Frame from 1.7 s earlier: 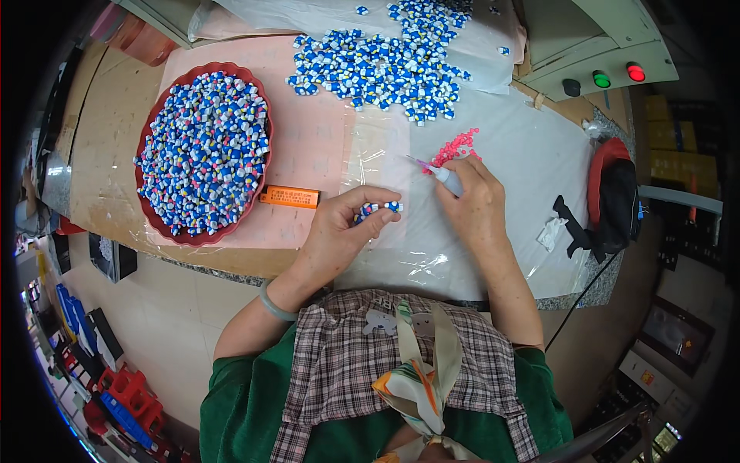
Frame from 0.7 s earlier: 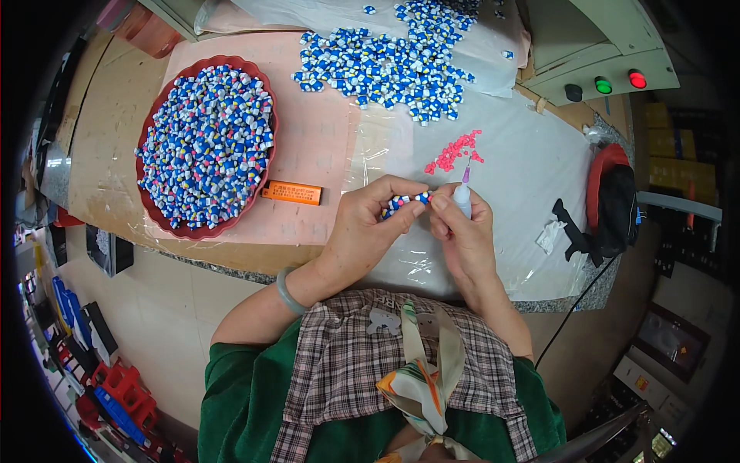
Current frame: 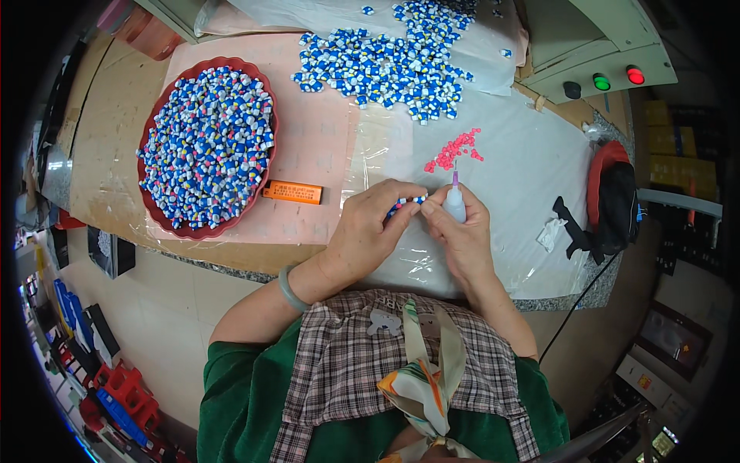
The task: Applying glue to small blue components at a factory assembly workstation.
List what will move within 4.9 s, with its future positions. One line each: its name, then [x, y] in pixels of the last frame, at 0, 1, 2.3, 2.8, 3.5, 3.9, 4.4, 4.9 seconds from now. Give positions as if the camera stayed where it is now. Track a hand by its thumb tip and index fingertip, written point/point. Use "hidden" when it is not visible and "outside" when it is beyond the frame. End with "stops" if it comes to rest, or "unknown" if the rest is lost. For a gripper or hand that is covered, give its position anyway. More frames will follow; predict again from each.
small glue bottle with needle tip: [456, 204] [486, 204] [499, 204] [516, 203] [502, 230] [495, 234] [494, 230] [510, 189]
bunch of small blue and white components: [408, 203] hidden [399, 178] [408, 204] [406, 212] [405, 213] [404, 212] [399, 211]
left hand: [415, 206]/[419, 190] [421, 122]/[426, 110] [402, 186]/[416, 178] [414, 213]/[425, 198] [419, 221]/[429, 205] [419, 224]/[428, 206] [417, 221]/[426, 205] [410, 217]/[418, 205]
right hand: [427, 203]/[434, 201] [500, 187]/[479, 215] [510, 199]/[497, 186] [515, 201]/[518, 179] [502, 234]/[521, 192] [480, 238]/[510, 198] [484, 231]/[508, 198] [492, 189]/[502, 172]

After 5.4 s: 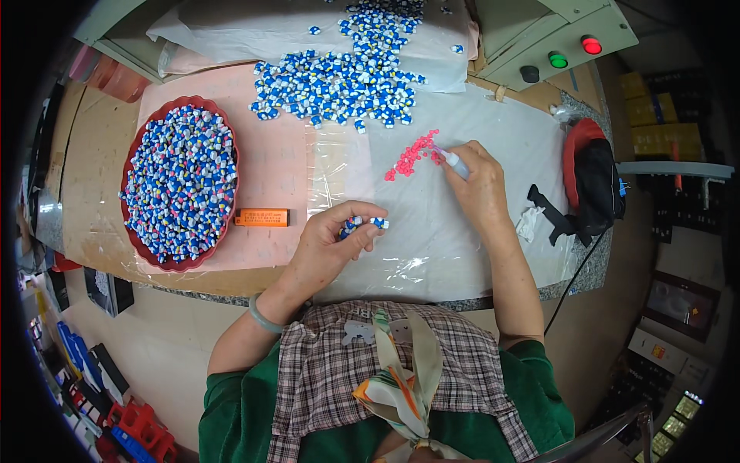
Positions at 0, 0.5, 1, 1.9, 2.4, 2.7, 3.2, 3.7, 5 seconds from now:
small glue bottle with needle tip: [458, 166] [451, 202] [429, 218] [443, 209] [451, 209] [457, 209] [468, 202] [464, 218] [473, 185]
bunch of small blue and white components: [363, 223] [368, 221] [387, 229] hidden hidden hidden hidden hidden hidden
bunch of small blue and white components: hidden hidden hidden hidden hidden hidden [366, 181] [382, 217] [379, 218]
left hand: [375, 229]/[383, 216] [380, 228]/[388, 213] [383, 236]/[393, 219] [174, 170]/[180, 155] [340, 147]/[354, 132] [350, 140]/[361, 129] [366, 189]/[369, 176] [376, 224]/[385, 206] [371, 223]/[379, 209]
right hand: [449, 164]/[451, 154] [423, 205]/[426, 203] [397, 229]/[409, 215] [418, 210]/[423, 205] [426, 210]/[431, 208] [433, 207]/[438, 204] [464, 200]/[462, 186] [468, 214]/[471, 181] [460, 192]/[468, 175]

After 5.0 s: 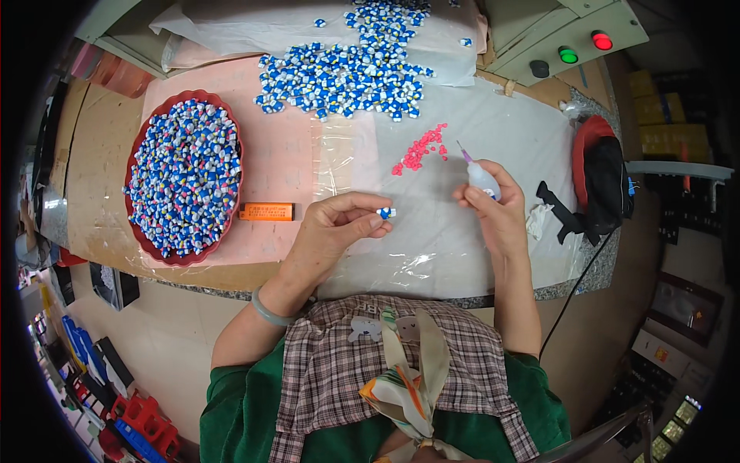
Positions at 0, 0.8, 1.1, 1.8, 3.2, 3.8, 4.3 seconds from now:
small glue bottle with needle tip: [482, 181] [461, 166] [464, 178] [428, 210] [454, 207] [462, 199] [480, 198]
orange lighter: [267, 212] [267, 212] [267, 212] [267, 212] [251, 211] [266, 208] [266, 208]
bunch of small blue and white components: [386, 213] [388, 217] [390, 212] [392, 215] [368, 147] [377, 157] [388, 203]
left hand: [378, 218]/[387, 204] [379, 222]/[388, 208] [382, 218]/[391, 204] [388, 221]/[393, 207] [370, 155]/[369, 142] [374, 165]/[375, 155] [383, 208]/[397, 197]
right hand: [469, 188]/[478, 171] [449, 164]/[455, 161] [438, 180]/[443, 181] [402, 218]/[412, 200] [429, 207]/[434, 198] [456, 199]/[458, 184] [473, 197]/[477, 174]

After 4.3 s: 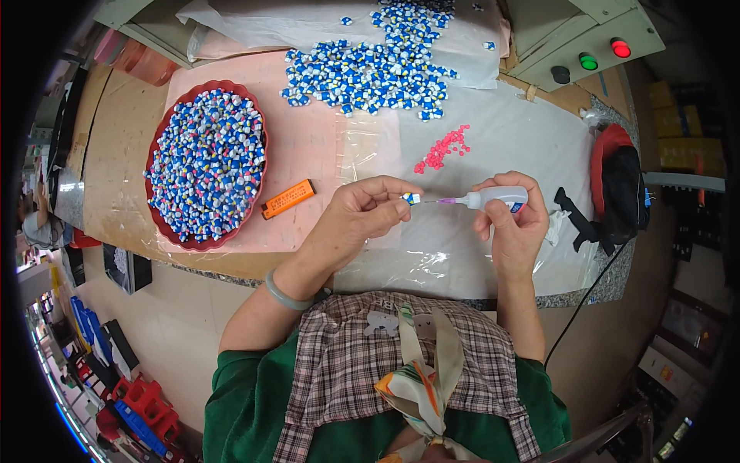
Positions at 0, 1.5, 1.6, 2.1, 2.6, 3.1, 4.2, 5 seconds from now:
small glue bottle with needle tip: [499, 199] [477, 221] [485, 216] [482, 186] [451, 176] [470, 174] [458, 172] [444, 199]
bunch of small blue and white components: [409, 199] [402, 214] [399, 213] [380, 208] [381, 209] [389, 208] [389, 207] [405, 205]
left hand: [405, 204]/[418, 194] [410, 222]/[416, 203] [407, 221]/[414, 202] [390, 216]/[394, 197] [388, 217]/[394, 199] [394, 211]/[402, 197] [395, 210]/[402, 195] [402, 213]/[410, 192]
right hand: [493, 197]/[497, 176] [460, 226]/[485, 187] [476, 218]/[493, 185] [461, 188]/[469, 169] [445, 172]/[449, 161] [450, 170]/[457, 167] [448, 169]/[453, 158] [416, 205]/[415, 200]

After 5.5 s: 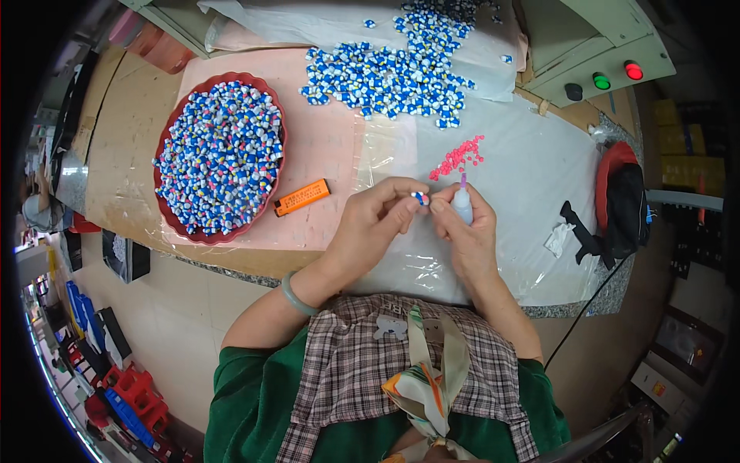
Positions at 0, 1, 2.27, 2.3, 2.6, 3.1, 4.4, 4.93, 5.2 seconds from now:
small glue bottle with needle tip: [462, 206] [475, 210] [504, 206] [506, 206] [502, 220] [491, 230] [497, 192] [478, 180] [482, 183]
bunch of small blue and white components: [420, 199] hidden [420, 215] [421, 214] [412, 214] [412, 219] [403, 215] stops
left hand: [414, 208]/[420, 193] [376, 134]/[372, 133] [415, 202]/[429, 204] [415, 204]/[430, 204] [417, 220]/[429, 207] [419, 226]/[430, 210] [407, 224]/[418, 209] stops
right hand: [433, 202]/[435, 203] [449, 208]/[451, 206] [491, 206]/[502, 191] [492, 206]/[504, 189] [501, 215]/[512, 183] [487, 230]/[504, 193] [480, 193]/[491, 176] [470, 179]/[472, 166] [470, 182]/[473, 169]

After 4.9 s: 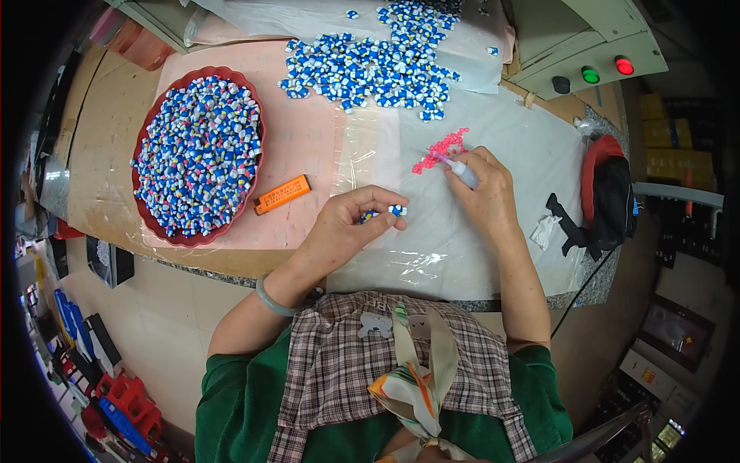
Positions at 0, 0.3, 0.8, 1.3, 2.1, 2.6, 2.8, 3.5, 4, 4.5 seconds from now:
small glue bottle with needle tip: [464, 174] [467, 176] [469, 181] [450, 208] [444, 209] [442, 208] [454, 199] [453, 206] [476, 201] [482, 214]
bunch of small blue and white components: [387, 212] [388, 212] [387, 211] [390, 213] [394, 215] [394, 211] [385, 191] [336, 113] [379, 196] [386, 209]
left hand: [391, 220]/[404, 205] [392, 221]/[404, 206] [391, 220]/[404, 205] [396, 220]/[408, 203] [402, 221]/[410, 203] [401, 218]/[412, 202] [392, 186]/[402, 183] [357, 115]/[350, 107] [387, 189]/[400, 187] [400, 217]/[405, 201]
right hand: [456, 172]/[458, 159] [455, 175]/[458, 162] [456, 181]/[460, 173] [419, 217]/[431, 208] [414, 216]/[425, 201] [412, 211]/[425, 193] [419, 202]/[433, 185] [426, 209]/[434, 198] [464, 200]/[471, 185] [479, 212]/[492, 176]

